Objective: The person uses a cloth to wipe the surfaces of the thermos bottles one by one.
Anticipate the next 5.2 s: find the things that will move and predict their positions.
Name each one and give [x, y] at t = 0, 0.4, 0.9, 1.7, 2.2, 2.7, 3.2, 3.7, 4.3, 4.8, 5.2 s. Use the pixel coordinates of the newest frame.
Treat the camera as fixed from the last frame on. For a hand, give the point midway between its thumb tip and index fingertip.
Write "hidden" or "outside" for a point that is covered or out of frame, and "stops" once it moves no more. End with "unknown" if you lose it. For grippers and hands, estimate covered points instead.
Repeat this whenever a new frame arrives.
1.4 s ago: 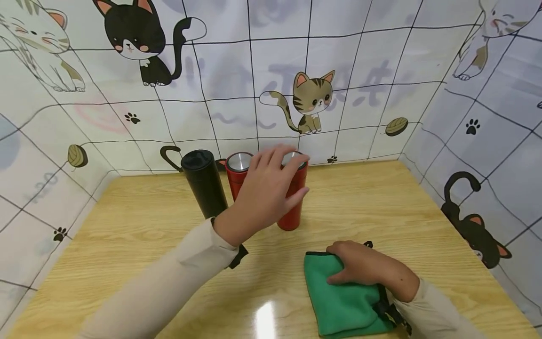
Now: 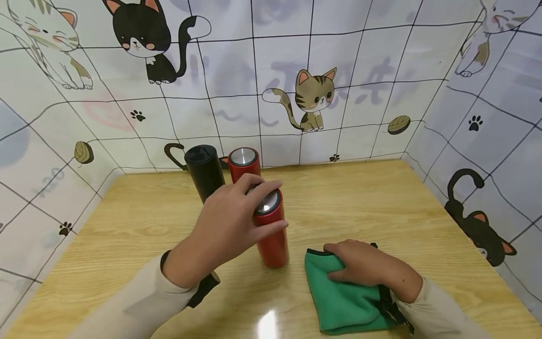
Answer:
red thermos with steel cap: [270, 229] [266, 250] [266, 249] stops
green cloth with black trim: [346, 293] [344, 294] [337, 265] [299, 245] [301, 242] [302, 259] [301, 253] [300, 253] [300, 248] stops
left hand: [287, 205] [284, 223] [290, 225] [283, 222] stops
right hand: [327, 271] [327, 271] [332, 240] [287, 233] [297, 221] [292, 238] [296, 234] [296, 233] [294, 230] stops

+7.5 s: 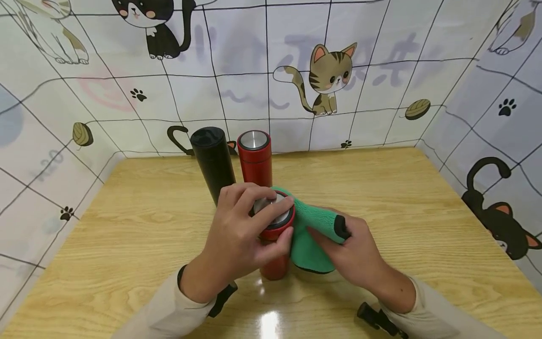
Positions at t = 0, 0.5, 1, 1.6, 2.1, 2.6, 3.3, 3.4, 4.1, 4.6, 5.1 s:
left hand: [292, 215] [292, 213] [289, 215] [296, 216] [296, 218] [296, 216] [300, 227] [299, 227] [299, 224] [299, 229] [297, 231]

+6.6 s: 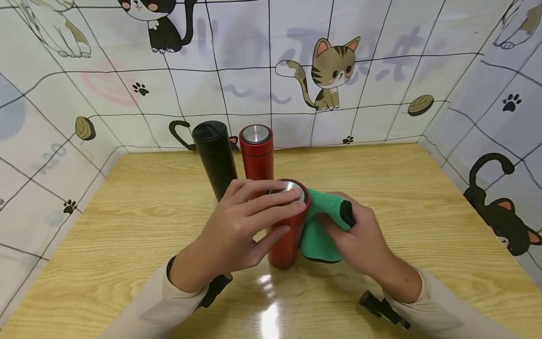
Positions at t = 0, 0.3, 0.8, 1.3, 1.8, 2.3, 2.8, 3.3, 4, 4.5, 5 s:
red thermos with steel cap: [287, 226] [288, 224] [289, 224] [285, 226] [280, 209] [243, 210] [250, 222] [249, 217] [283, 227] [249, 226] [238, 224]
green cloth with black trim: [322, 223] [321, 222] [323, 220] [318, 228] [322, 216] [322, 201] [310, 211] [311, 210] [312, 252] [304, 252] [304, 253]
left hand: [300, 219] [299, 218] [299, 210] [295, 211] [284, 203] [269, 202] [274, 212] [274, 209] [294, 221] [273, 214] [262, 212]
right hand: [319, 208] [317, 206] [319, 204] [310, 210] [324, 198] [333, 199] [311, 218] [318, 212] [306, 223] [297, 226] [300, 224]

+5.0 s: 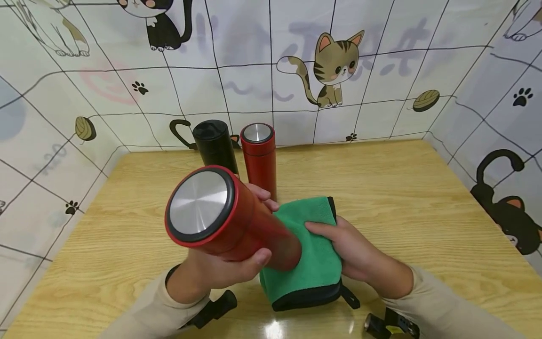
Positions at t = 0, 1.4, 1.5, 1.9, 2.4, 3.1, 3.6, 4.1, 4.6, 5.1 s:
red thermos with steel cap: [239, 227] [314, 175] [314, 173] [314, 169] [318, 167] stops
red thermos with steel cap: [261, 164] [261, 164] [261, 164] [261, 164] [261, 164] [261, 164] [261, 169] [262, 179] [269, 214] [292, 237]
green cloth with black trim: [307, 254] [310, 306] [311, 306] [310, 305] [309, 307] [308, 310] [310, 311] [314, 304] [340, 225] [331, 223]
left hand: [263, 214] [327, 157] [327, 155] [326, 150] [328, 149] [266, 179] [264, 160] [264, 169] [272, 204] [295, 227]
right hand: [304, 224] [311, 296] [311, 296] [311, 297] [309, 299] [306, 300] [308, 304] [318, 294] [344, 203] [326, 202]

